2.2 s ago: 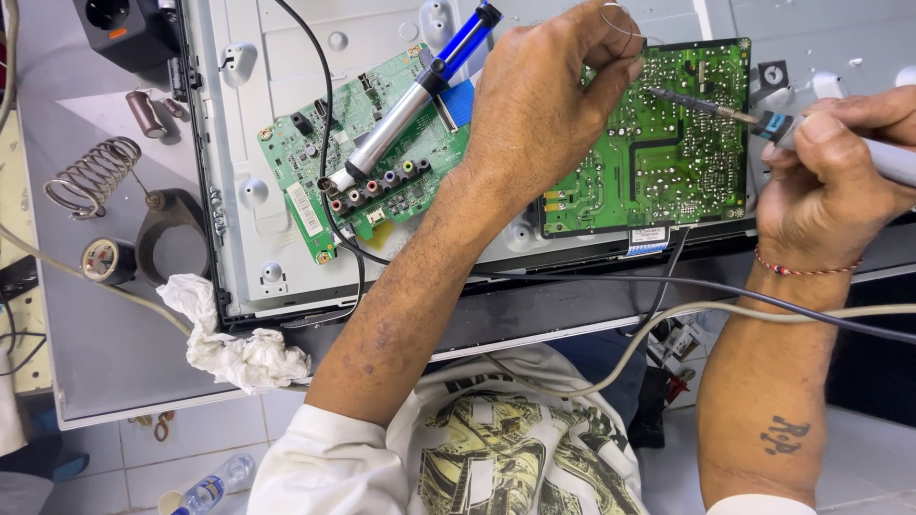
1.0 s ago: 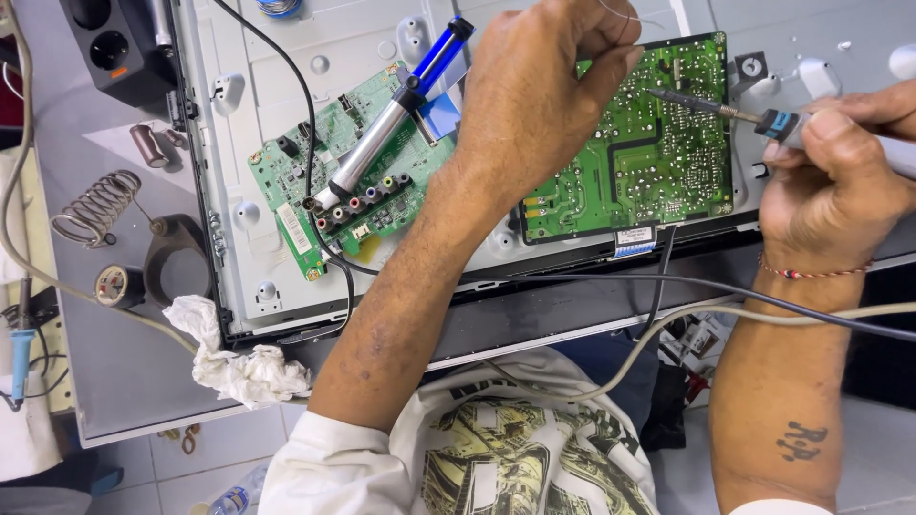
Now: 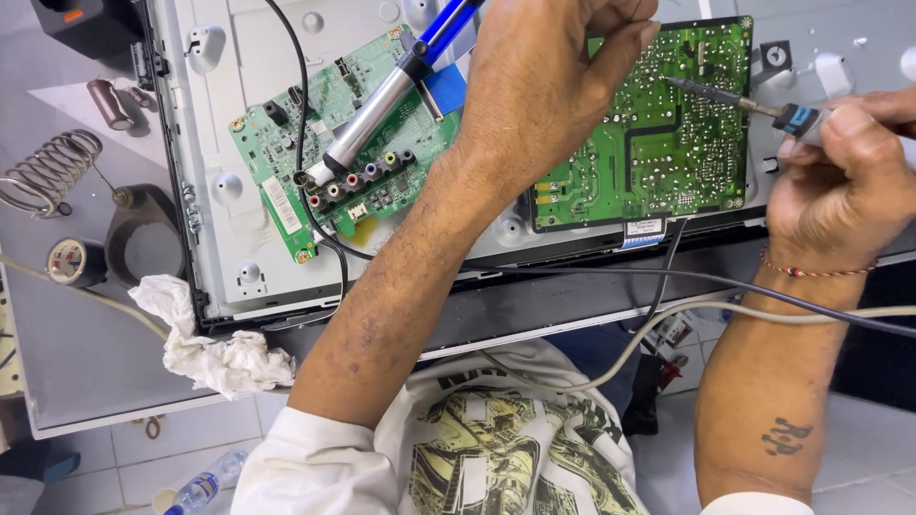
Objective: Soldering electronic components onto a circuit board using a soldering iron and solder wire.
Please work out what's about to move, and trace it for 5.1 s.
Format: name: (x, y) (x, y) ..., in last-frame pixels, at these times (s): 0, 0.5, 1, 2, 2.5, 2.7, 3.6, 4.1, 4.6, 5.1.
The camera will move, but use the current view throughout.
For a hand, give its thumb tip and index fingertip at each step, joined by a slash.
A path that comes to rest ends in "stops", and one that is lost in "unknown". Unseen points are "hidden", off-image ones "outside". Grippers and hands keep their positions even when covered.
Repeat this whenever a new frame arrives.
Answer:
left hand: (647, 32)/(618, 49) (644, 38)/(635, 42) (646, 39)/(639, 34) (648, 43)/(642, 33) (644, 45)/(639, 38) stops

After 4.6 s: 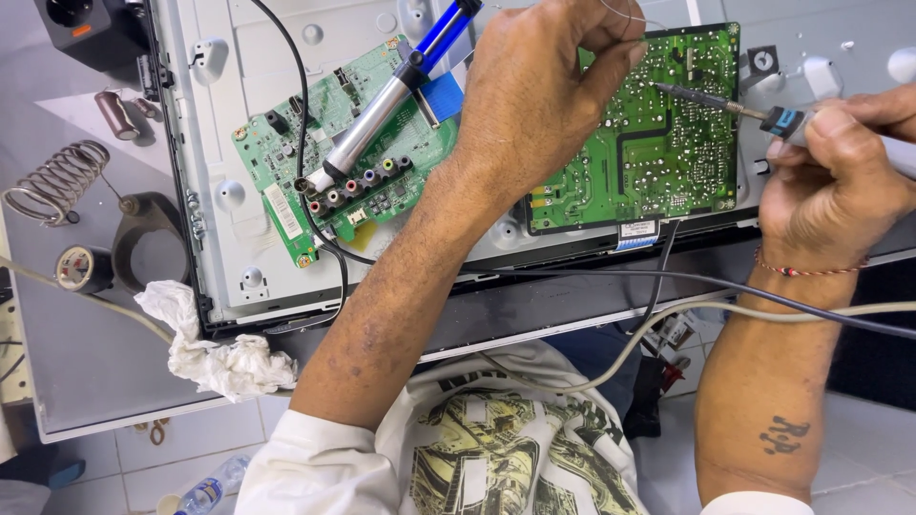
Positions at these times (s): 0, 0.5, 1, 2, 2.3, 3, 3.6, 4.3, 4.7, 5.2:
soldering iron: (784, 122) (786, 119) (787, 119) (790, 122) (789, 118) (787, 113) (793, 128) (746, 199) (745, 197) (739, 195)
piece of solder wire: (618, 13) (617, 13) (617, 12) (616, 12) (616, 12) (620, 17) outside (512, 192) (512, 190) (525, 176)
left hand: (633, 51)/(629, 50) (634, 50)/(628, 51) (638, 50)/(630, 45) (637, 48)/(631, 41) (636, 49)/(630, 34) (634, 56)/(637, 51) (630, 47)/(635, 27) (544, 190)/(544, 175) (543, 186)/(544, 174) (553, 177)/(550, 166)
right hand: (820, 120)/(843, 118) (822, 111)/(847, 114) (824, 114)/(848, 120) (830, 118)/(848, 123) (828, 113)/(849, 120) (824, 110)/(851, 115) (833, 126)/(845, 119) (782, 207)/(788, 189) (782, 205)/(789, 187) (773, 206)/(783, 187)

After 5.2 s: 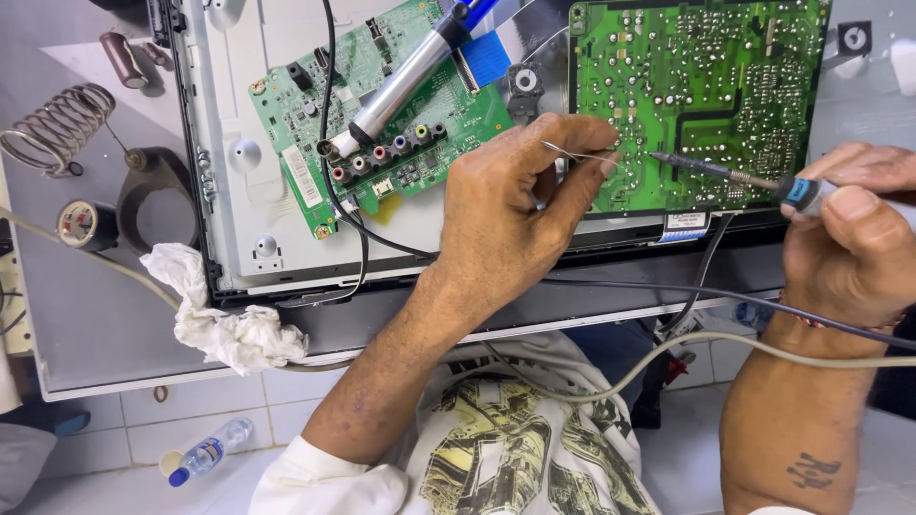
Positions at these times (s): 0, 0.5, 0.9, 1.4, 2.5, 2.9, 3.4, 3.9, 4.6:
right hand: (838, 206)/(851, 187) (829, 203)/(848, 185) (826, 197)/(849, 182) stops

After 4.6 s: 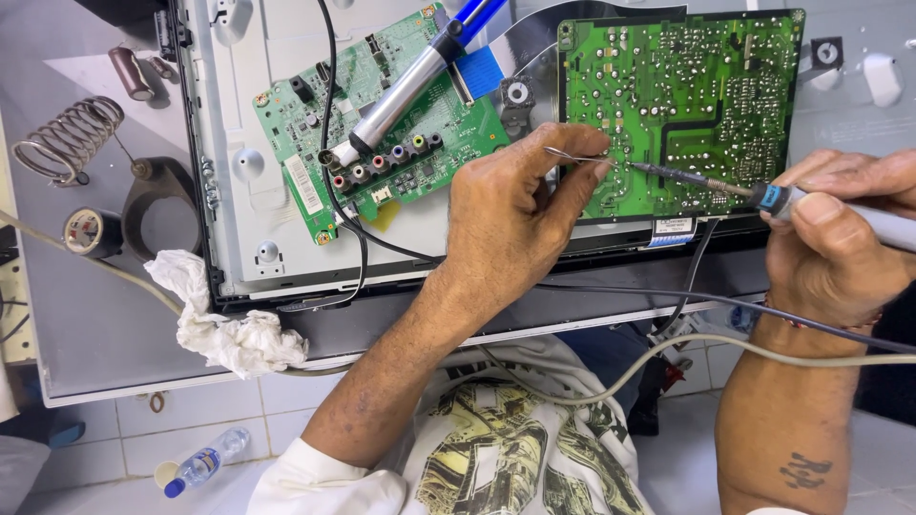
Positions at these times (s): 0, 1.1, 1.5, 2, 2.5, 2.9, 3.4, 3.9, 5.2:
soldering iron: (771, 199) (775, 201) (765, 199) (762, 199) (761, 199) (775, 198) (763, 203) (750, 202) (751, 202)
piece of solder wire: (580, 157) (564, 158) (567, 157) (571, 157) (568, 157) (561, 158) (550, 158) (552, 159) (557, 162)
left hand: (602, 164)/(603, 148) (590, 162)/(591, 147) (593, 165)/(593, 148) (595, 163)/(592, 146) (591, 163)/(591, 147) (589, 161)/(589, 144) (574, 164)/(578, 148) (578, 167)/(579, 150) (582, 165)/(582, 152)
right hand: (804, 202)/(831, 189) (809, 207)/(833, 192) (799, 205)/(824, 193) (795, 202)/(820, 194) (796, 201)/(820, 195) (811, 202)/(836, 189) (798, 212)/(822, 194) (781, 211)/(804, 194) (784, 207)/(808, 196)

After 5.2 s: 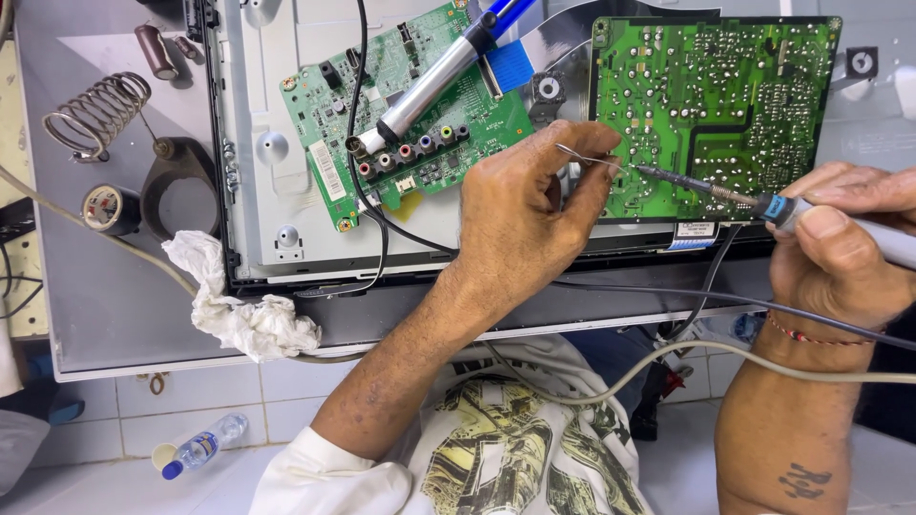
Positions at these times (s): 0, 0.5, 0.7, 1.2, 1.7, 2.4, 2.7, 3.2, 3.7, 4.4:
piece of solder wire: (587, 159) (583, 155) (582, 155) (589, 161) (588, 160) (577, 156) (582, 161) (586, 188) stops

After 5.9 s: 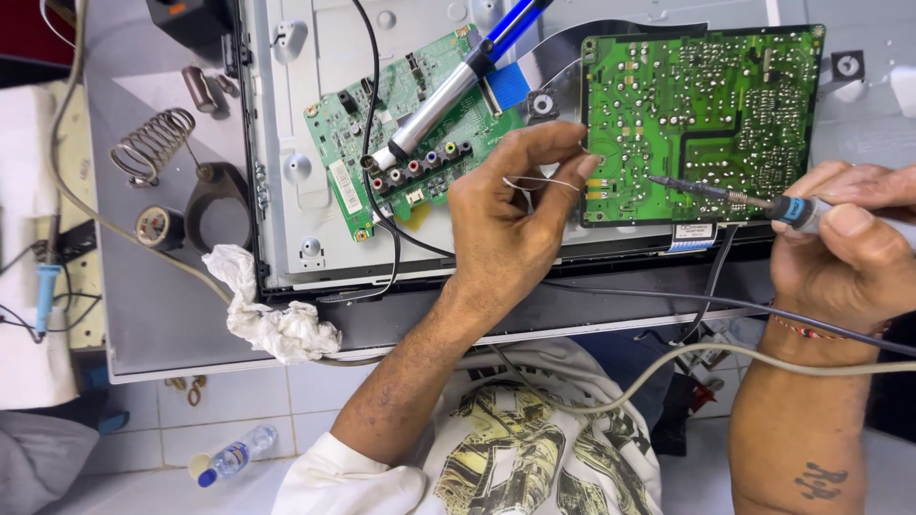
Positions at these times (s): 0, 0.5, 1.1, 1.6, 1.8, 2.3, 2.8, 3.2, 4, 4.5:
soldering iron: (794, 210) (780, 210) (785, 220) (780, 228) (776, 228) (771, 228) (771, 228) (773, 228) (772, 227) (796, 241)
piece of solder wire: (541, 180) (532, 167) (568, 196) (569, 187) (567, 189) (567, 190) (570, 189) (567, 189) (562, 191) (567, 198)
left hand: (588, 164)/(579, 138) (603, 177)/(597, 171) (600, 212)/(597, 201) (597, 202)/(593, 192) (594, 201)/(590, 195) (594, 204)/(590, 199) (596, 204)/(591, 200) (592, 203)/(588, 196) (591, 203)/(589, 195) (598, 211)/(594, 206)
right hand: (837, 220)/(849, 205) (818, 220)/(836, 201) (826, 230)/(834, 215) (817, 240)/(823, 223) (811, 241)/(819, 223) (805, 241)/(819, 220) (805, 238)/(821, 219) (805, 239)/(821, 221) (804, 237)/(821, 219) (833, 255)/(844, 237)

